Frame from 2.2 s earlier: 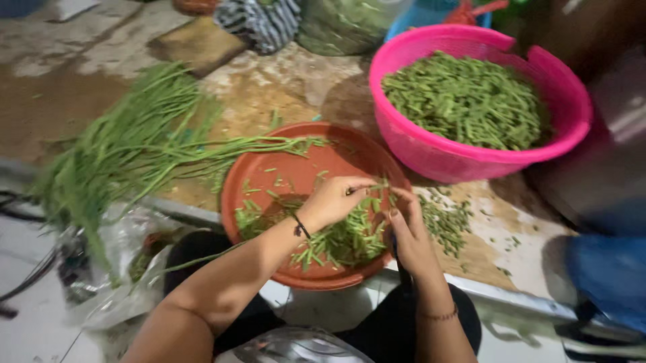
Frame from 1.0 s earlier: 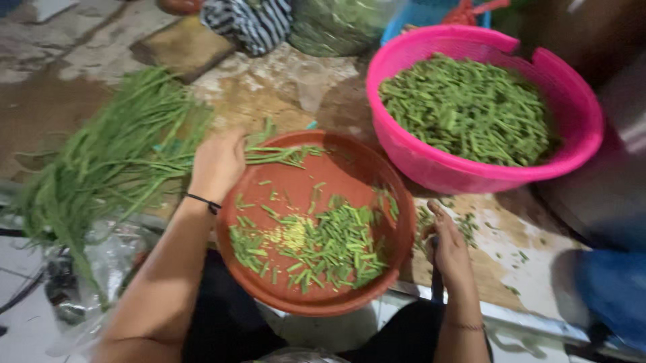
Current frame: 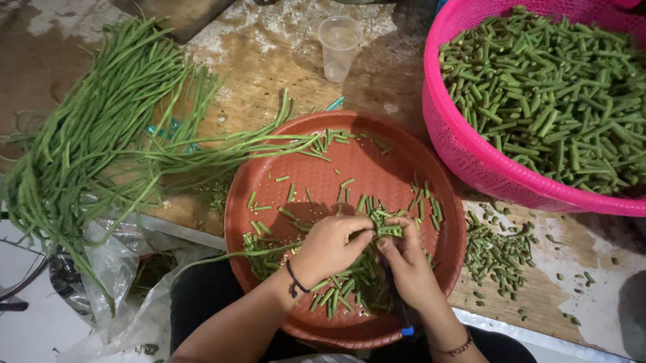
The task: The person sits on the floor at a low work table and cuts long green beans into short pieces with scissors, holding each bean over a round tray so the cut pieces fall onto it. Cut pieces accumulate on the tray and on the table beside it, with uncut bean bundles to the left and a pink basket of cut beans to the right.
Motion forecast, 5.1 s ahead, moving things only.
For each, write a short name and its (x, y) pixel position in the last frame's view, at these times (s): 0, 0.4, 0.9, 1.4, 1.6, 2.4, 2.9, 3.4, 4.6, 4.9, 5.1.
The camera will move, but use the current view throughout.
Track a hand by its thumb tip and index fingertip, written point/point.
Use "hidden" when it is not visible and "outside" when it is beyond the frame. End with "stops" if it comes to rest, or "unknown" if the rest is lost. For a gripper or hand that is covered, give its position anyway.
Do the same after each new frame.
left hand: (372, 235)/(373, 227) (356, 232)/(357, 215) (358, 230)/(361, 219) (358, 233)/(357, 224) (358, 228)/(359, 220) (361, 235)/(359, 223) (360, 231)/(360, 224) (361, 234)/(361, 214) (359, 235)/(363, 212) (356, 228)/(359, 218) (357, 231)/(358, 222)
right hand: (381, 239)/(384, 220) (378, 241)/(374, 221) (376, 244)/(376, 220) (384, 239)/(381, 218) (380, 243)/(378, 216) (377, 248)/(371, 226) (373, 245)/(372, 227) (371, 250)/(367, 231) (377, 248)/(372, 226) (388, 239)/(385, 218) (375, 245)/(373, 222)

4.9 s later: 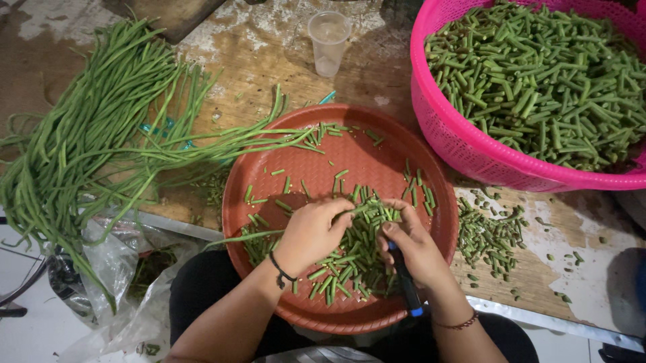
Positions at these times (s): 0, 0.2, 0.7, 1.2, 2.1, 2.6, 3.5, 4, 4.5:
knife with black and blue handle: (405, 276) (394, 281) stops
right hand: (384, 226)/(380, 207) (371, 232)/(369, 211) (373, 234)/(369, 214) (372, 232)/(370, 217) (372, 233)/(370, 213) (370, 235)/(366, 216) stops

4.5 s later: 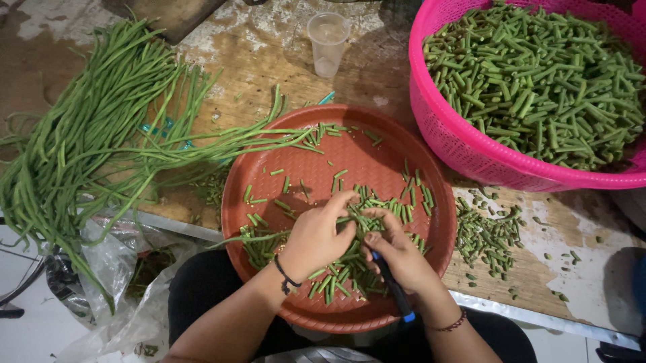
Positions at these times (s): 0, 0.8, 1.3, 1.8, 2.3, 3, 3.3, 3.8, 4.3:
left hand: (354, 223)/(354, 197) (358, 225)/(358, 222) (348, 220)/(349, 210) (355, 223)/(355, 217) (360, 226)/(357, 221) (350, 218)/(352, 211) (355, 222)/(352, 218) (363, 225)/(365, 206) (351, 218)/(353, 214)
right hand: (367, 238)/(362, 217) (369, 229)/(369, 217) (378, 226)/(374, 208) (369, 233)/(368, 216) (370, 230)/(370, 220) (371, 238)/(368, 209) (367, 234)/(365, 216) (376, 231)/(377, 205) (380, 228)/(377, 205)

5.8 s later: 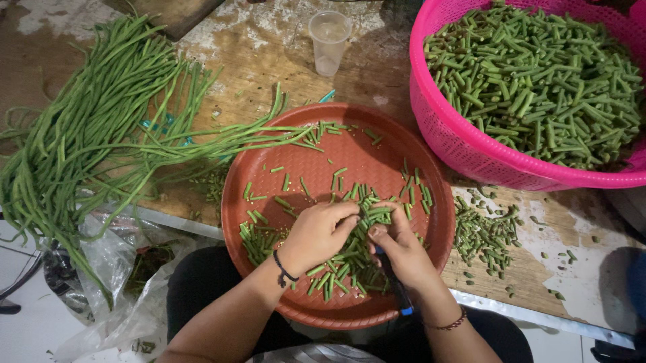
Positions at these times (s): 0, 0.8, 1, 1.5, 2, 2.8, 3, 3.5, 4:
knife with black and blue handle: (393, 278) (394, 279) (397, 279) (394, 276) (400, 277) (397, 279) (399, 278) (395, 276) (405, 269)
left hand: (357, 220)/(357, 215) (355, 222)/(355, 213) (352, 219)/(353, 211) (362, 226)/(364, 220) (349, 214)/(354, 209) (356, 216)/(363, 199) (351, 219)/(358, 199) (353, 226)/(358, 222) (357, 213)/(362, 203)
right hand: (371, 229)/(371, 211) (370, 231)/(366, 208) (374, 233)/(373, 207) (373, 228)/(372, 211) (376, 229)/(374, 205) (372, 233)/(366, 212) (376, 230)/(371, 210) (376, 226)/(375, 214) (385, 220)/(386, 190)

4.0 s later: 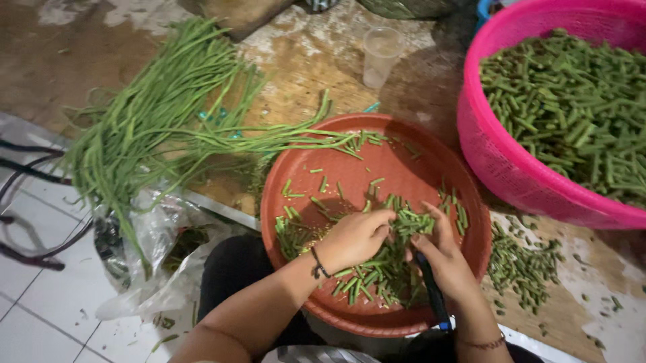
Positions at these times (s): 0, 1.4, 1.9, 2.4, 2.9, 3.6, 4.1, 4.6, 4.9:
knife with black and blue handle: (432, 290) (462, 299) (458, 293) (456, 297) (439, 301) (465, 315) (485, 313) (503, 327) (517, 332)
long green bean strands: hidden hidden (289, 131) (300, 133) (364, 146) (389, 258) (402, 276) (465, 236) (498, 241)
left hand: (390, 227)/(396, 218) (257, 150)/(258, 147) (281, 130)/(281, 126) (291, 108)/(291, 107) (346, 150)/(355, 141) (362, 258)/(378, 250) (380, 272)/(394, 269) (453, 232)/(461, 228) (492, 234)/(497, 232)
right hand: (417, 238)/(421, 208) (435, 236)/(433, 210) (429, 233)/(426, 210) (424, 234)/(420, 212) (441, 245)/(479, 197) (480, 254)/(478, 249) (500, 247)/(498, 253) (511, 261)/(504, 238) (521, 258)/(510, 235)

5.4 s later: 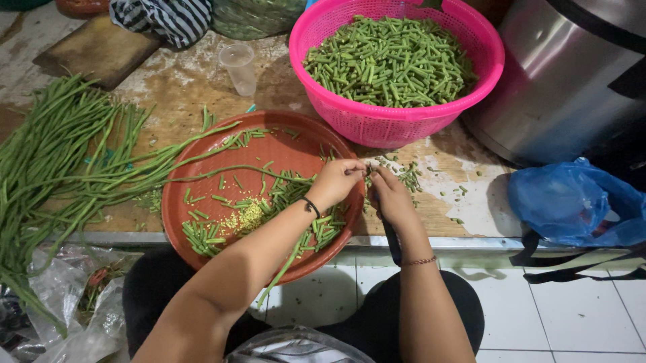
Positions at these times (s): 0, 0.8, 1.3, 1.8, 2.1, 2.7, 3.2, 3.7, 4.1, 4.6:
knife with black and blue handle: (390, 234) (392, 226) (330, 237) (326, 238) (331, 235) (327, 243) (330, 241) (333, 238) (331, 243) (334, 244)
long green bean strands: (365, 173) (302, 175) (286, 185) (285, 188) (291, 194) (288, 194) (290, 196) (292, 196) (293, 198) (287, 198)
left hand: (364, 174)/(366, 170) (300, 177)/(307, 179) (288, 190)/(295, 189) (285, 194)/(290, 192) (289, 200)/(293, 203) (285, 197)/(287, 203) (290, 201)/(293, 197) (293, 203)/(297, 206) (291, 201)/(295, 203) (289, 203)/(289, 171)
right hand: (375, 176)/(367, 170) (374, 179)/(374, 163) (296, 198)/(296, 172) (297, 199)/(293, 186) (300, 194)/(297, 185) (296, 201)/(298, 191) (300, 202)/(299, 195) (305, 197)/(304, 186) (301, 207)/(302, 196) (303, 211)/(299, 198)

